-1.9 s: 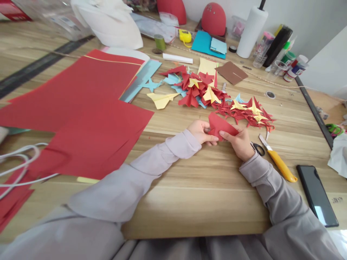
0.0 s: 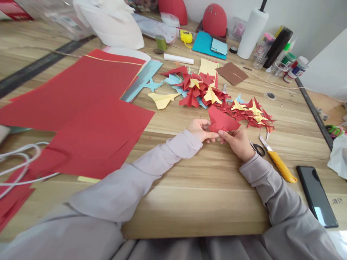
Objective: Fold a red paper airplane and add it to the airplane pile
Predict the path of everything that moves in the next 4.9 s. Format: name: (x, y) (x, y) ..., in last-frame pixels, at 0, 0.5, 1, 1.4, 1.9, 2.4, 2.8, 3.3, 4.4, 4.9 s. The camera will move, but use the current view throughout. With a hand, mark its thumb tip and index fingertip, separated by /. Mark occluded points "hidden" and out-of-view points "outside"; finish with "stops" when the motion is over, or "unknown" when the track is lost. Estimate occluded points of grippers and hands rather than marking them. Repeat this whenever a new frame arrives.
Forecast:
folded red paper airplane: (222, 121) (222, 121) (222, 120) (223, 121) (223, 120) (223, 120) (221, 120) (224, 126) (227, 128) (224, 126)
left hand: (221, 137)/(218, 129) (223, 137)/(219, 130) (223, 137)/(219, 131) (223, 139)/(219, 128) (222, 136)/(219, 128) (222, 136)/(218, 128) (222, 136)/(218, 127) (224, 140)/(220, 132) (219, 118)/(214, 132) (227, 133)/(221, 130)
right hand: (218, 131)/(220, 136) (217, 133)/(219, 139) (219, 131)/(219, 141) (221, 130)/(220, 139) (220, 130)/(220, 139) (221, 130)/(221, 139) (219, 131)/(220, 139) (223, 129)/(223, 139) (214, 138)/(219, 142) (213, 139)/(218, 141)

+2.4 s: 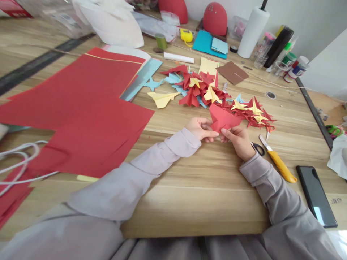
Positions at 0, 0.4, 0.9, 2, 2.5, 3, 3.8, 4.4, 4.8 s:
folded red paper airplane: (223, 119) (221, 120) (224, 125) (227, 127) (224, 126) (224, 124) (221, 125) (219, 124) (218, 123)
left hand: (222, 136)/(218, 127) (222, 135)/(218, 127) (224, 140)/(220, 132) (219, 117)/(214, 132) (227, 133)/(222, 129) (223, 122)/(220, 125) (223, 139)/(213, 142) (223, 136)/(217, 140) (224, 136)/(216, 140)
right hand: (221, 130)/(221, 138) (219, 131)/(220, 139) (223, 129)/(223, 138) (214, 137)/(219, 141) (213, 138)/(218, 140) (213, 136)/(219, 140) (218, 129)/(219, 130) (223, 126)/(226, 135) (236, 118)/(228, 139)

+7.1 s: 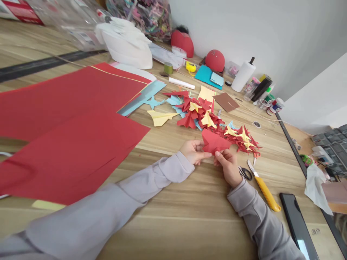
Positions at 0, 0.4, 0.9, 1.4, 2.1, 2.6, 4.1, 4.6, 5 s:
folded red paper airplane: (214, 142) (218, 148) (217, 145) (215, 147) (215, 151) (214, 156) (214, 156) (212, 157) (217, 160)
left hand: (217, 156)/(211, 147) (218, 161)/(214, 152) (217, 157)/(214, 147) (208, 150)/(211, 151) (211, 148)/(209, 142) (207, 147)/(209, 146) (213, 149)/(214, 142) (216, 152)/(212, 153) (208, 153)/(217, 146)
right hand: (216, 152)/(216, 158) (218, 150)/(215, 158) (219, 149)/(217, 155) (223, 148)/(218, 155) (219, 151)/(218, 148) (221, 155)/(217, 152) (218, 150)/(215, 155) (213, 153)/(212, 156) (217, 153)/(217, 157)

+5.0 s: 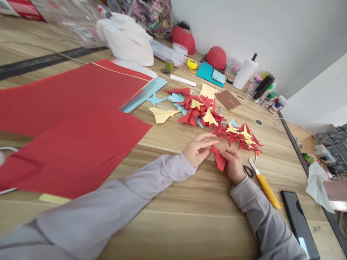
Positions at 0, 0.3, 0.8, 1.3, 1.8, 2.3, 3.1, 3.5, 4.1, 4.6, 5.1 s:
folded red paper airplane: (219, 157) (222, 147) (223, 146) (223, 150) (220, 155) (222, 155) (220, 147) (218, 147) (210, 156) (210, 156) (214, 152)
left hand: (210, 150)/(219, 144) (214, 149)/(217, 148) (218, 151)/(216, 151) (218, 153)/(215, 155) (215, 157)/(213, 160) (215, 158)/(212, 160) (216, 148)/(213, 148) (215, 143)/(212, 140) (207, 150)/(216, 144) (214, 149)/(215, 143) (211, 149)/(216, 144)
right hand: (219, 150)/(218, 155) (238, 142)/(221, 151) (219, 149)/(219, 151) (216, 152)/(218, 151) (219, 150)/(219, 153) (229, 144)/(221, 149) (221, 146)/(216, 149) (222, 151)/(215, 148) (217, 154)/(214, 146) (214, 153)/(214, 145) (219, 150)/(219, 143)

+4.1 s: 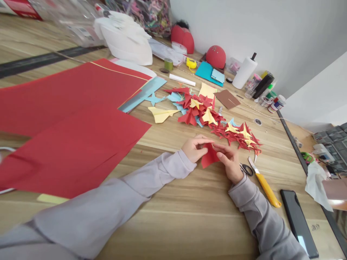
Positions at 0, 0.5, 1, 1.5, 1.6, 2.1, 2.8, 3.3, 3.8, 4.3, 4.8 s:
left hand: (207, 149)/(215, 143) (214, 149)/(214, 142) (211, 149)/(215, 143) (209, 149)/(213, 146) (208, 149)/(213, 147) (210, 149)/(213, 146) (215, 149)/(211, 148) (216, 148)/(210, 148) (214, 148)/(208, 149) (216, 146)/(209, 145) (217, 149)/(209, 145)
right hand: (217, 153)/(214, 145) (214, 152)/(213, 144) (219, 150)/(218, 143) (216, 152)/(216, 147) (215, 153)/(216, 146) (215, 152)/(215, 148) (218, 148)/(218, 150) stops

